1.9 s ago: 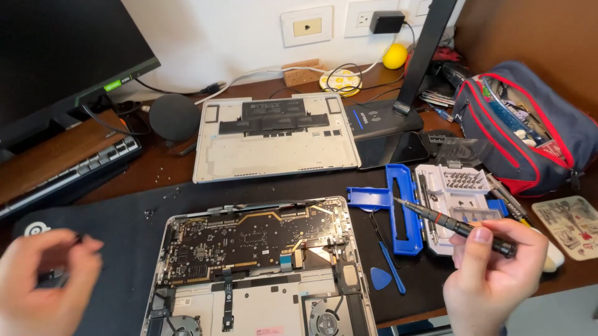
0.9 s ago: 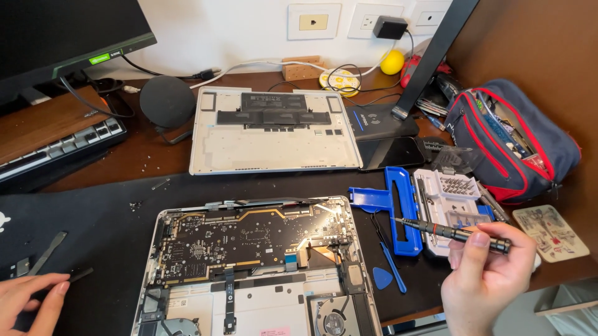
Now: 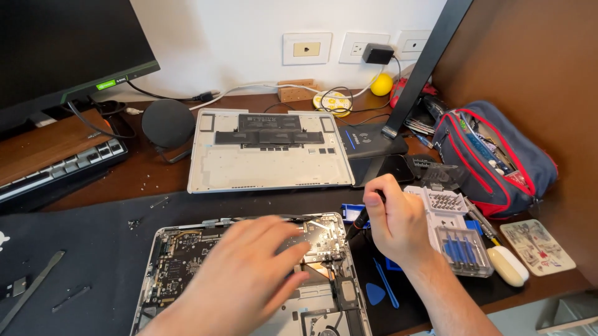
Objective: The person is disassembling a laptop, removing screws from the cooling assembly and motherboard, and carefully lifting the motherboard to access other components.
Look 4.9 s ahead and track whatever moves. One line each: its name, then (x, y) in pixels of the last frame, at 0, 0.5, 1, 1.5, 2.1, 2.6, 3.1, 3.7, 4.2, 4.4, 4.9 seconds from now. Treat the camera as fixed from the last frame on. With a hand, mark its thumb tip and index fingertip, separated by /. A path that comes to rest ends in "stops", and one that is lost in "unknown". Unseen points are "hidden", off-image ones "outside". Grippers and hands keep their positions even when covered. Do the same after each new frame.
black precision screwdriver: (361, 219) (362, 222) (357, 218) (351, 219) (343, 219) hidden hidden (348, 223) (347, 227) (347, 229) (346, 233)
left hand: (306, 278)/(307, 250) (329, 261)/(327, 232) (323, 258)/(320, 234) (342, 235)/(350, 221) (353, 247)/(349, 213) (356, 245)/(358, 189) (363, 246)/(364, 189) (357, 251)/(359, 215) (362, 251)/(360, 199) (364, 252)/(350, 210) (355, 260)/(348, 225)
right hand: (371, 194)/(367, 201) (375, 195)/(371, 203) (348, 198)/(362, 204) (330, 215)/(361, 219) (346, 227)/(342, 217) (338, 217)/(352, 220) (337, 214)/(349, 214) (353, 225)/(349, 213) (343, 213)/(354, 221) (347, 220)/(350, 222) (350, 219)/(352, 220)

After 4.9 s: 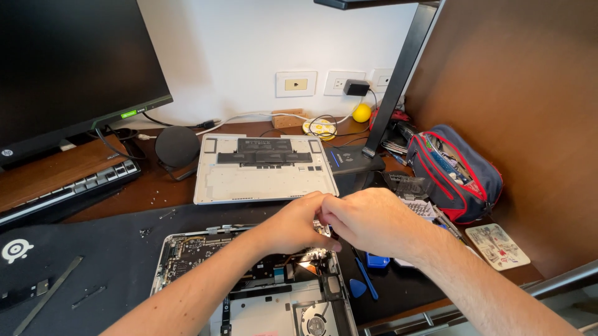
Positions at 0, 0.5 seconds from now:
left hand: (339, 251)/(332, 223) (325, 241)/(323, 231)

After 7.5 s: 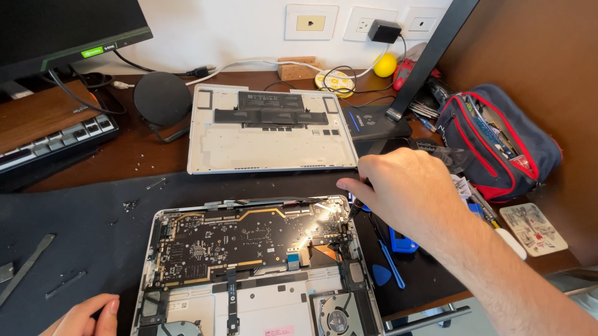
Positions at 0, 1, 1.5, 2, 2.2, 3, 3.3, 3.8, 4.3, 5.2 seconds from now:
black precision screwdriver: (357, 203) (359, 196) (360, 199) (360, 189) (363, 189) hidden hidden hidden (364, 197) (398, 195)
right hand: (344, 185)/(375, 188) (354, 196)/(362, 197) (348, 182)/(373, 189) (346, 196)/(367, 190) (372, 195)/(359, 188) (360, 189)/(374, 187) (350, 200)/(371, 196) (353, 193)/(372, 193) (366, 200)/(368, 193) (399, 185)/(399, 186)

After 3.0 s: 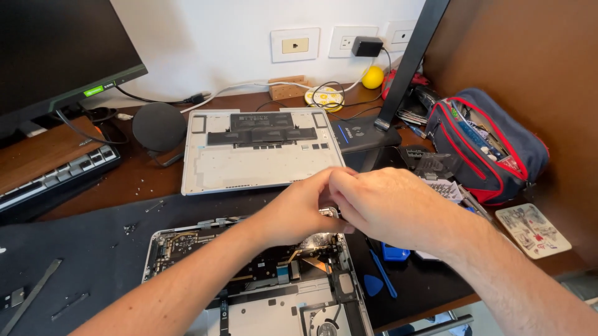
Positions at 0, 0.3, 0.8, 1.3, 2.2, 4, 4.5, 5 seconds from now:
black precision screwdriver: hidden hidden hidden (344, 209) (377, 205) hidden hidden hidden
left hand: (349, 231)/(355, 185) (337, 223)/(352, 188) (357, 230)/(347, 194) (347, 228)/(357, 193) (337, 232)/(344, 209) (99, 246)/(103, 239) (128, 249)/(116, 228) (123, 246)/(106, 223)
right hand: (340, 201)/(354, 199) (330, 213)/(352, 207) (333, 205)/(351, 205) (346, 212)/(347, 205) (377, 196)/(378, 196) unknown

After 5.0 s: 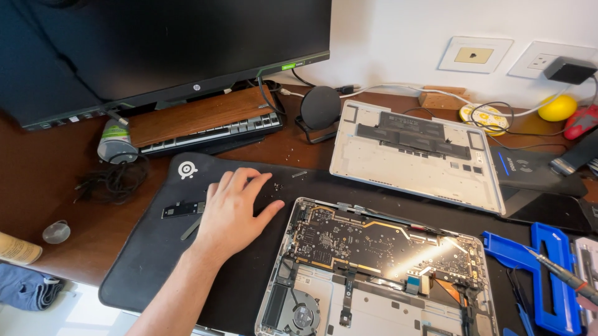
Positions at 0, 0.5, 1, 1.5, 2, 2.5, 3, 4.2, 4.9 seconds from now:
black precision screwdriver: hidden (544, 242) (519, 237) (518, 236) (520, 233) (517, 243) (521, 247) (524, 250) (511, 260)
left hand: (277, 202)/(269, 179) (238, 188)/(243, 184) (234, 189)/(239, 186) (235, 190)/(240, 187) (241, 189)/(246, 186) stops

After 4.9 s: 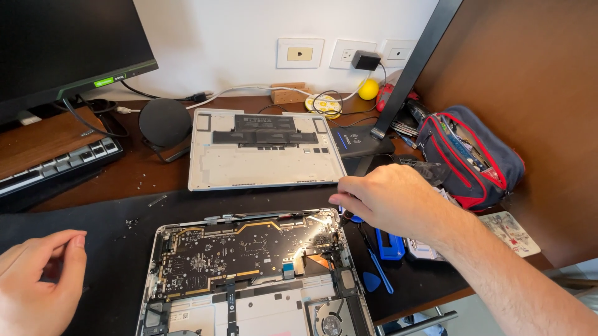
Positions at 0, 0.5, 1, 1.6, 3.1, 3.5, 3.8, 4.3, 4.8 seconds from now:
black precision screwdriver: (349, 214) (350, 203) (347, 209) (349, 211) (285, 230) (380, 217) (422, 211) (356, 187) (352, 187)
left hand: (74, 235)/(82, 234) (72, 234)/(81, 235) (71, 234)/(81, 235) (69, 233)/(79, 235) (149, 281)/(151, 278) (93, 238)/(96, 232) (77, 248)/(84, 237) (111, 291)/(110, 283) (102, 294)/(104, 286)
right hand: (337, 200)/(354, 202) (344, 204)/(343, 196) (358, 211)/(337, 201) (350, 207)/(342, 202) (300, 221)/(295, 219) unknown

